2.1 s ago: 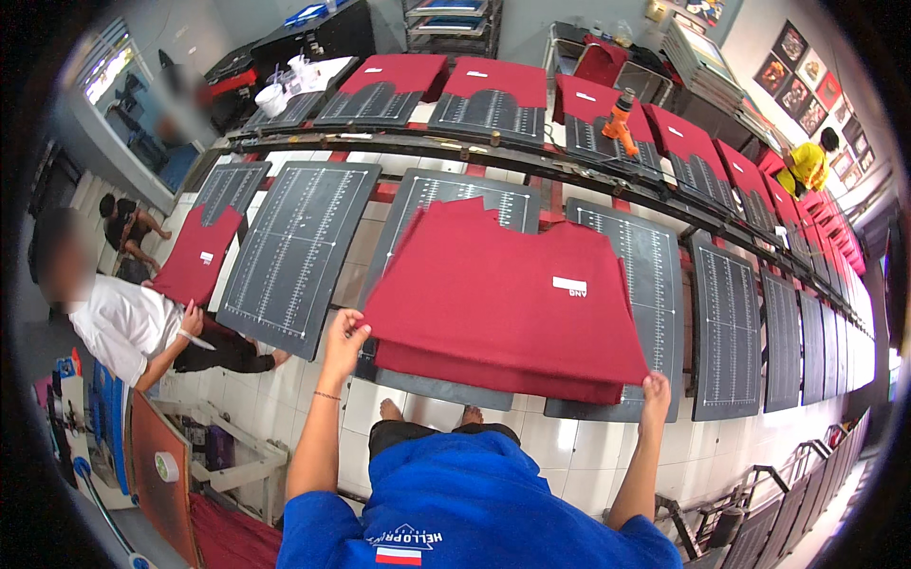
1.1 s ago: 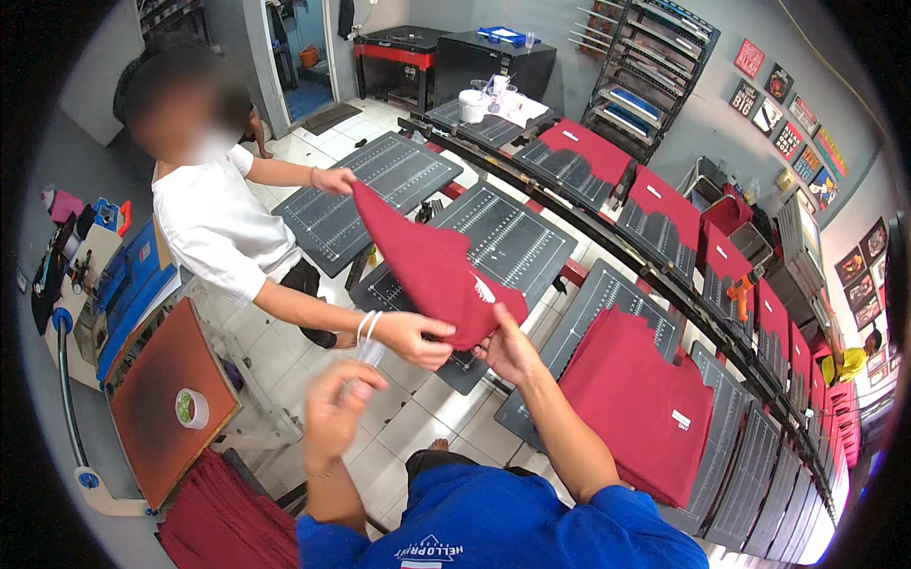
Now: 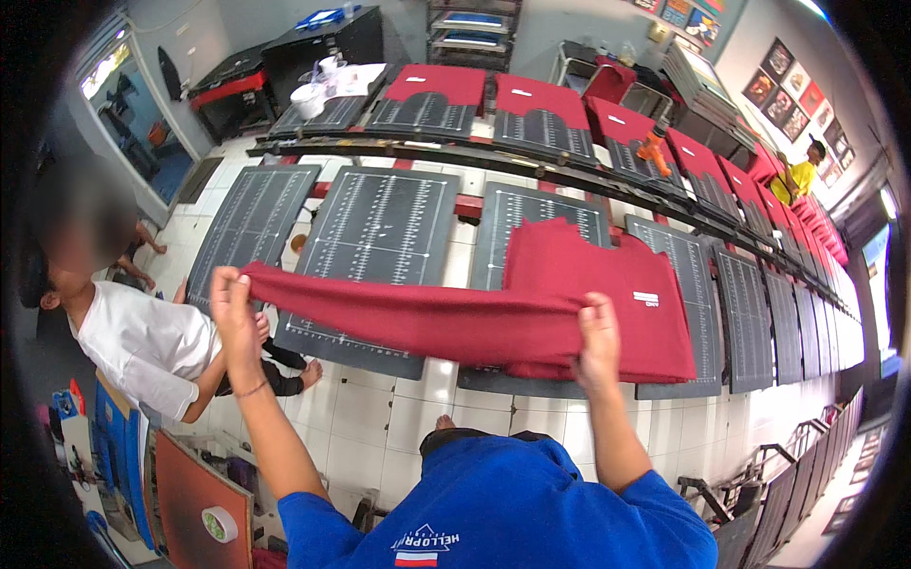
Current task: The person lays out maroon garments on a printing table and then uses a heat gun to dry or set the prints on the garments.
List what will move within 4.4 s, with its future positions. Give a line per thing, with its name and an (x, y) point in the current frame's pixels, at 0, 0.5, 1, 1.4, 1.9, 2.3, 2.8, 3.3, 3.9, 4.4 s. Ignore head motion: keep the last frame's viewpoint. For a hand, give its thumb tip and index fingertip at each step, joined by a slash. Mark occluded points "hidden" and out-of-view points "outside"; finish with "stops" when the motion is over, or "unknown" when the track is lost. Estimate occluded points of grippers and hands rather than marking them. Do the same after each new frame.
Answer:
maroon shirt with white logo: (420, 319) (611, 314) (608, 260) (593, 285) (593, 285) hidden hidden hidden hidden hidden
left hand: (243, 279)/(240, 281) (536, 186)/(524, 188) (533, 286)/(526, 284) (658, 315)/(655, 310) (860, 383)/(862, 385) (869, 374)/(870, 373) (843, 393)/(842, 395) (837, 363)/(836, 363) (845, 358)/(845, 356) (850, 354)/(848, 353)
right hand: (585, 309)/(583, 297) (759, 265)/(751, 259) (708, 331)/(704, 328) (727, 390)/(722, 388) (764, 463)/(759, 463) (808, 419)/(804, 420) (803, 436)/(800, 439) (842, 381)/(840, 382) (841, 409)/(841, 412) (850, 397)/(851, 401)

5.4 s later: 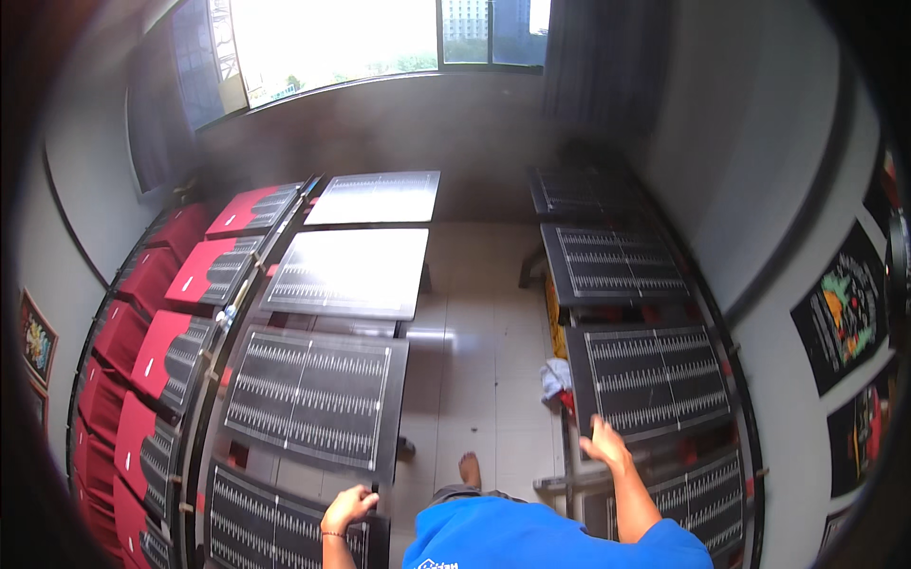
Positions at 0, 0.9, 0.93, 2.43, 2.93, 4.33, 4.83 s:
left hand: (378, 498)/(367, 495) (416, 203)/(407, 206) (417, 198)/(407, 201) (287, 170)/(285, 175) (243, 205)/(243, 207) (150, 328)/(149, 334) (120, 436)/(119, 448)
right hand: (584, 438)/(598, 421) (535, 194)/(544, 182) (533, 190)/(543, 177) (316, 194)/(318, 196) (222, 217)/(223, 221) (145, 330)/(147, 339) (110, 422)/(115, 427)

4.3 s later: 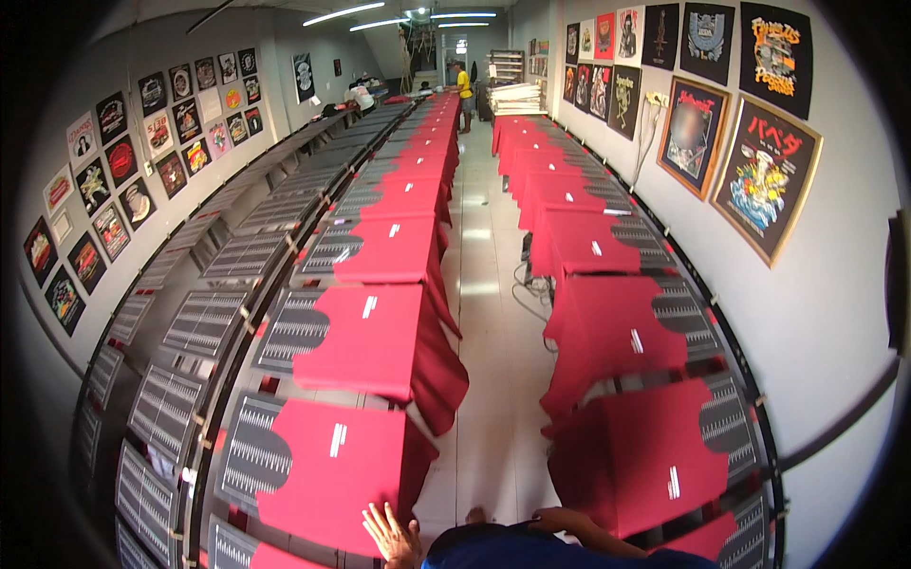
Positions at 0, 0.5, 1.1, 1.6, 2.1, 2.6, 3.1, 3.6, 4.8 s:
left hand: (416, 524)/(387, 506) (436, 331)/(419, 313) (450, 215)/(438, 205) (451, 176)/(439, 171) (456, 146)/(449, 142) (455, 129)/(448, 127) (458, 117)/(454, 115) (459, 110)/(454, 109) (436, 96)/(432, 95)
right hand: (525, 525)/(531, 515) (518, 333)/(521, 336) (518, 231)/(521, 237) (491, 156)/(492, 160) (495, 156)/(499, 161) (476, 120)/(478, 123) (482, 125)/(484, 129) (469, 102)/(469, 104) (459, 93)/(458, 95)

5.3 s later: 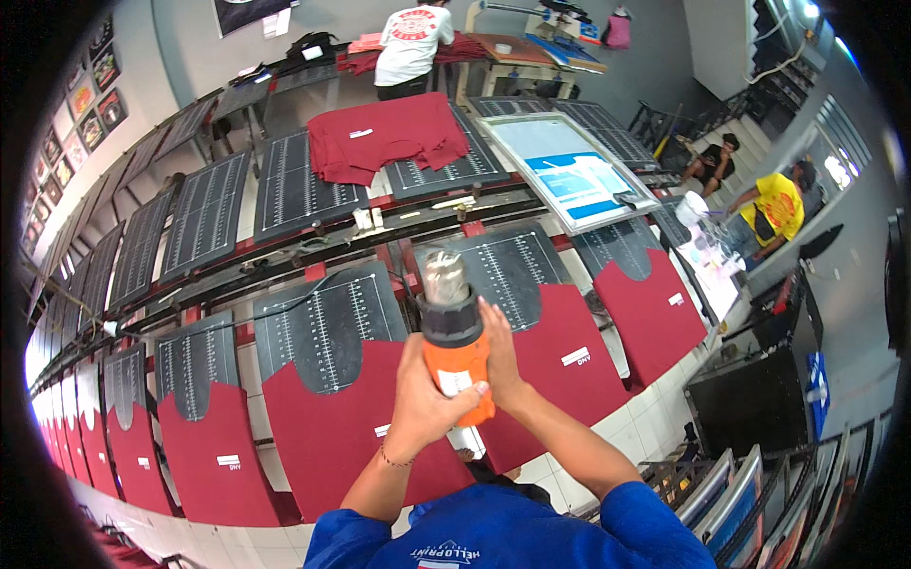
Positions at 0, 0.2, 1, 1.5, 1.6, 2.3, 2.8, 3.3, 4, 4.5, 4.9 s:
orange heat gun: (457, 356) (476, 342) (794, 338) (766, 315) (768, 310) (715, 291) (705, 278) (697, 277) stops
black power cord: (263, 313) (263, 313) (632, 315) (599, 309) (593, 313) (633, 390) (692, 390) (660, 405) (630, 404) stops
left hand: (478, 380)/(452, 341) (472, 349)/(447, 320) (406, 195)/(420, 203) (414, 246)/(414, 243) (406, 251)/(406, 248) unknown
right hand: (454, 353)/(468, 313) (491, 338)/(495, 315) (773, 347)/(774, 336) (754, 333)/(760, 325) (757, 332)/(763, 322) (720, 312)/(713, 304) (719, 300)/(710, 296) (712, 299)/(707, 300) stops

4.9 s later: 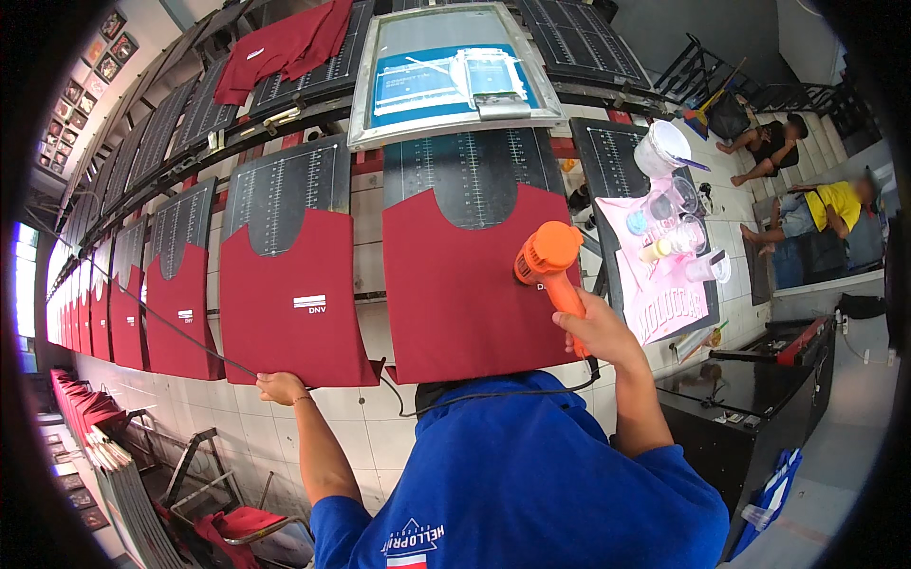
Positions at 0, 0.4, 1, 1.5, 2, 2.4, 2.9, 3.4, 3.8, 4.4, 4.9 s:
orange heat gun: (551, 257) (556, 260) (572, 258) (578, 257) (585, 255) (586, 264) (591, 269) (581, 271) (577, 272) (586, 260) (561, 262)
right hand: (556, 316)/(557, 307) (561, 316)/(562, 309) (575, 315)/(574, 306) (578, 313)/(578, 302) (586, 309)/(585, 298) (589, 319)/(588, 312) (589, 325)/(587, 314) (583, 328)/(583, 320) (578, 330)/(578, 322) (582, 314)/(579, 307) (566, 317)/(562, 310)

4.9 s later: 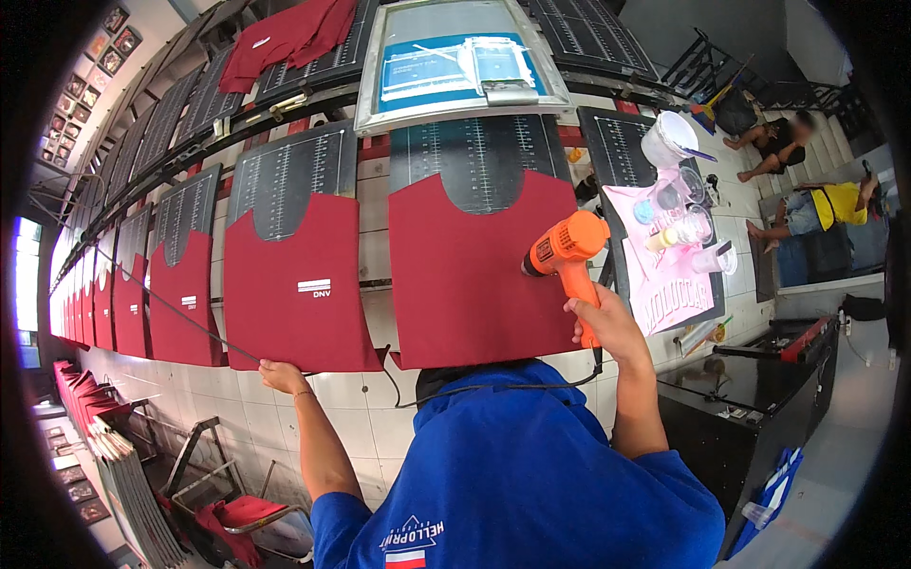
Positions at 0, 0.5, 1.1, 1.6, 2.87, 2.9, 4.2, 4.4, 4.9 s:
orange heat gun: (568, 248) (467, 249) (270, 264) (274, 252) (286, 254) (285, 255) (292, 262) (292, 255) (321, 266)
black power cord: (313, 374) (283, 413) (229, 371) (186, 320) (179, 294) (176, 295) (154, 329) (156, 268) (172, 216)
left hand: (261, 360)/(267, 361) (263, 400)/(263, 394) (275, 382)/(280, 381) (180, 306)/(162, 313) (163, 267)/(183, 271) (159, 271)/(181, 271) (173, 321)/(189, 329) (187, 249)/(199, 260) (220, 214)/(215, 228)
right hand: (572, 303)/(569, 296) (481, 306)/(479, 297) (277, 314)/(289, 300) (276, 306)/(287, 293) (288, 307)/(295, 293) (287, 307)/(295, 293) (298, 318)/(306, 301) (296, 317)/(305, 298) (309, 323)/(323, 307)

